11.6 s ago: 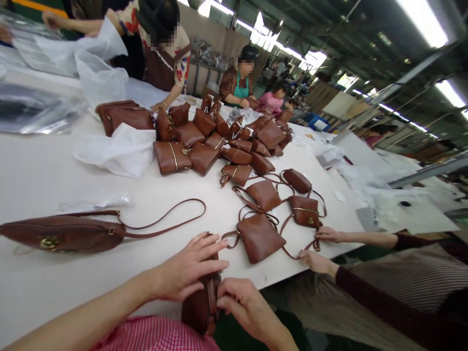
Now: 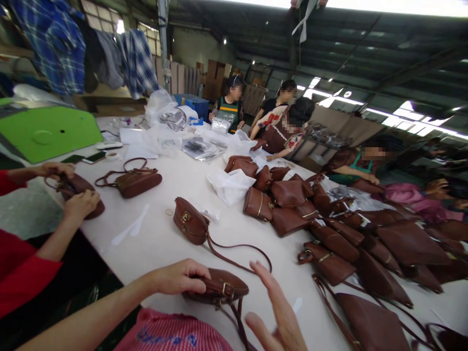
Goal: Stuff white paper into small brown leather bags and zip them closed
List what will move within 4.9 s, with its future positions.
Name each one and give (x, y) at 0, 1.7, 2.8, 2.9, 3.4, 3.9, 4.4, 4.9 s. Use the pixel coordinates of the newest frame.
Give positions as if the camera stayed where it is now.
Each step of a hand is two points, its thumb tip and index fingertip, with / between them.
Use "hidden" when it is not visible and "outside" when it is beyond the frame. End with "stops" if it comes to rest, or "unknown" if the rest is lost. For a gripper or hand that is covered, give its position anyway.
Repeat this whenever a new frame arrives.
small brown leather bag with strap: (214, 287) (210, 293) (218, 290) (215, 289) (216, 291) (215, 293) (225, 293) (227, 287)
left hand: (204, 290)/(207, 293) (201, 254)/(197, 263) (211, 258)/(212, 274) (213, 256)/(215, 268) (214, 256)/(215, 265) (212, 257)/(212, 266) (222, 271)/(218, 276) (211, 237)/(203, 250)

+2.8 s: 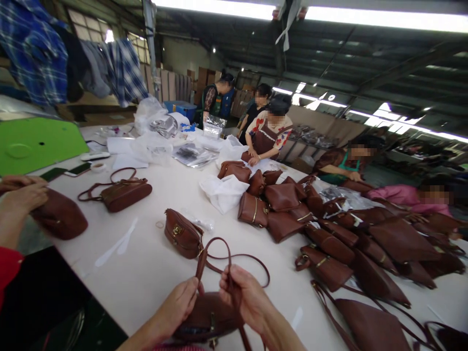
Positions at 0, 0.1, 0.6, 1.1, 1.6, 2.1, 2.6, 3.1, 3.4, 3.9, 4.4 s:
small brown leather bag with strap: (209, 316) (207, 315) (208, 316) (207, 318) (217, 319) (220, 310) (221, 299) (208, 300) (204, 300) (215, 298) (219, 298)
left hand: (202, 278)/(204, 296) (204, 276)/(207, 288) (205, 276)/(207, 284) (203, 276)/(203, 287) (215, 293)/(211, 298) (202, 254)/(194, 268) (192, 244)/(187, 260) (207, 303)/(216, 293) (207, 300)/(217, 297) (209, 308)/(219, 305) (222, 304)/(220, 303)
right hand: (231, 265)/(228, 274) (214, 271)/(213, 282) (196, 285)/(205, 294) (201, 292)/(208, 288) (210, 268)/(214, 256) (189, 315)/(191, 301) (190, 298)/(186, 281) (223, 290)/(221, 296) (219, 284)/(221, 288) (209, 297)/(210, 284) (227, 288)/(227, 272)

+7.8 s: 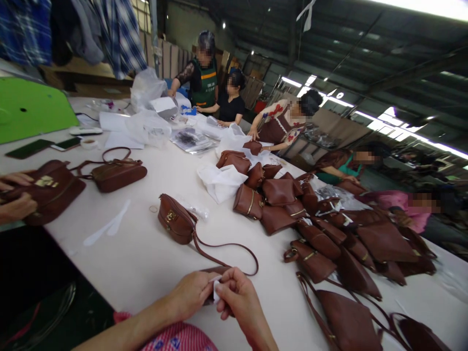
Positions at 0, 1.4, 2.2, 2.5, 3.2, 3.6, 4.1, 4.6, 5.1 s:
small brown leather bag with strap: (212, 286) (212, 289) (204, 292) (208, 292) (215, 289) (209, 289) (209, 295) (218, 289) (217, 286)
white paper strip: (216, 290) (213, 296) (219, 298) (224, 308) (204, 262) (192, 278) (196, 312) (201, 298) (219, 281)
left hand: (222, 282)/(222, 301) (209, 295)/(209, 304) (223, 305)/(210, 333) (223, 320)/(226, 327) (213, 264)/(201, 293) (201, 297)/(202, 289) (194, 306)/(202, 308) (200, 294)/(204, 299) (215, 290)/(219, 284)
right hand: (213, 280)/(222, 284) (209, 289)/(214, 291) (223, 284)/(221, 292) (224, 289)/(222, 296) (250, 264)/(245, 266) (228, 276)/(220, 275) (218, 286)/(211, 279) (256, 276)/(255, 273) (229, 291)/(224, 285)

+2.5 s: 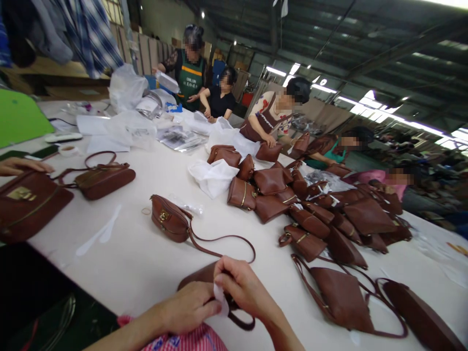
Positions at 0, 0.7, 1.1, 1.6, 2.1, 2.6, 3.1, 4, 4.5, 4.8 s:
small brown leather bag with strap: (205, 285) (211, 281) (206, 282) (207, 288) (216, 281) (215, 279) (215, 274) (212, 277) stops
white paper strip: (220, 297) (197, 257) (187, 274) (194, 305) (199, 291) (214, 273) (226, 283) (217, 262) (215, 262) (217, 271)
left hand: (221, 309)/(224, 315) (207, 258)/(199, 287) (199, 290)/(199, 283) (193, 300)/(201, 301) (198, 289)/(203, 292) (213, 282)/(216, 276) (214, 274)/(218, 272) (194, 291)/(205, 276) (193, 285)/(203, 265) (200, 293)/(211, 276)
right hand: (220, 279)/(217, 287) (243, 253)/(238, 256) (224, 267)/(217, 268) (216, 278)/(209, 273) (252, 264)/(251, 261) (227, 282)/(221, 277) (229, 298)/(235, 285) (226, 270)/(217, 275) (230, 272)/(225, 276) (229, 271)/(223, 274)

